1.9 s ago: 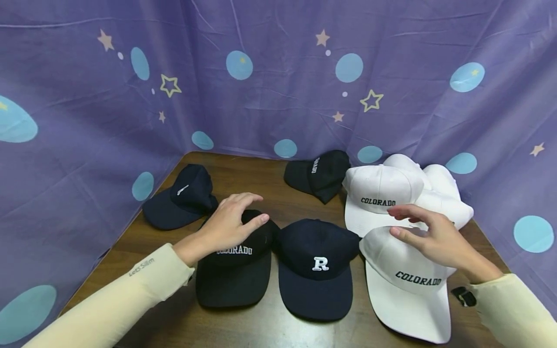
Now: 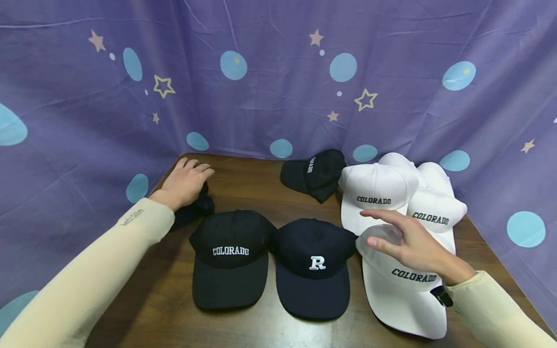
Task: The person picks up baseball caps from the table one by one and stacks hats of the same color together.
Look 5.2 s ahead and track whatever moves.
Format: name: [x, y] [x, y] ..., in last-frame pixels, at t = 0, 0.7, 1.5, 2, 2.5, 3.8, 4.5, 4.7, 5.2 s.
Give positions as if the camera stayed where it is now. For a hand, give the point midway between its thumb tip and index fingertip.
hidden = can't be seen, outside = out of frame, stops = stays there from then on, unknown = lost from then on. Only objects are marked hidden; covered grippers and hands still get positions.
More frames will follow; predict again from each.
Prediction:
navy cap with white R: [193, 205] [196, 202] [197, 197] [204, 187] [224, 173] [274, 184] [300, 225] [305, 237] [312, 250]
left hand: [201, 178] [193, 186] [189, 170] [199, 163] [210, 148] [276, 142] [318, 185] [328, 198] [338, 220]

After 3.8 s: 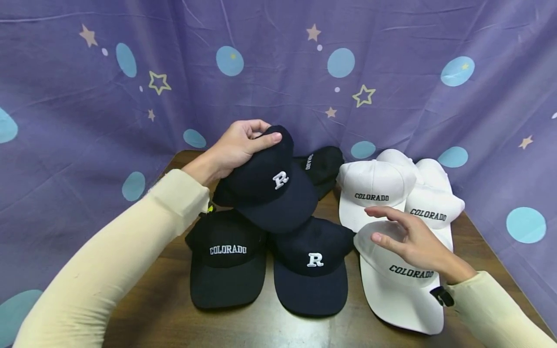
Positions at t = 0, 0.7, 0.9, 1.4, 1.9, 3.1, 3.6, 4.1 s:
navy cap with white R: [268, 182] [297, 223] [302, 236] [310, 248] [313, 253] [315, 268] stops
left hand: [273, 139] [316, 183] [325, 195] [335, 217] [343, 225] [334, 229] [330, 229] [336, 229]
right hand: [362, 224] [368, 218] [369, 217] [369, 216] [368, 214] stops

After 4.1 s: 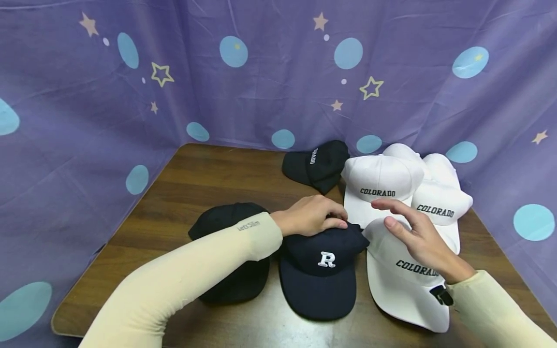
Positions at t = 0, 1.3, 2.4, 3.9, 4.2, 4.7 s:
left hand: [341, 225] [325, 204] [290, 198] [257, 201] stops
right hand: [372, 211] [372, 205] [380, 187] [383, 166] [381, 162] [388, 161]

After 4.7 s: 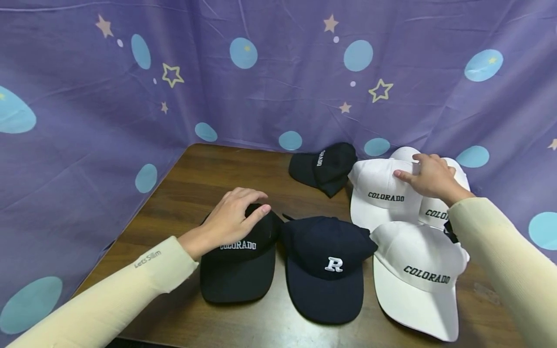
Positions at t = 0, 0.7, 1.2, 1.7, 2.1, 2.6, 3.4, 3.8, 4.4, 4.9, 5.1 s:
white Colorado cap: [385, 192] [391, 181] [413, 173] [429, 177] [433, 192] [439, 217] [437, 252] [427, 272] [421, 271] stops
right hand: [397, 164] [404, 156] [432, 139] [458, 139] [460, 150] [465, 173] [462, 210] [445, 226] [428, 225] stops

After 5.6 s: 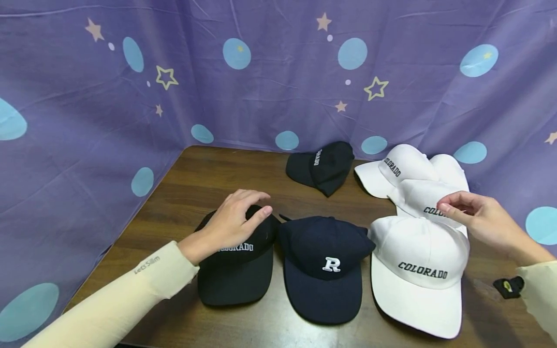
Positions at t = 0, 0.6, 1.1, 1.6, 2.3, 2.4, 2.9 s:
white Colorado cap: [426, 200] [426, 200] [426, 200] [426, 200] [429, 203] [430, 204] [438, 201]
left hand: [265, 204] [278, 208] stops
right hand: [434, 207] [440, 189] [441, 184] [444, 185] [447, 189] [447, 190] [457, 190]

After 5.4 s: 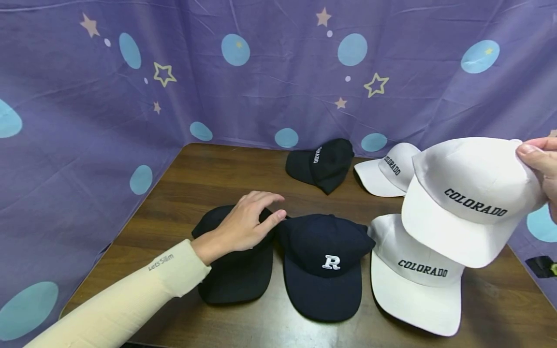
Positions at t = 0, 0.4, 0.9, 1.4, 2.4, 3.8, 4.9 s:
white Colorado cap: [472, 199] [457, 225] [435, 249] [422, 271] stops
right hand: [511, 150] [486, 171] [461, 197] [446, 219] [433, 217] [423, 208] [427, 170]

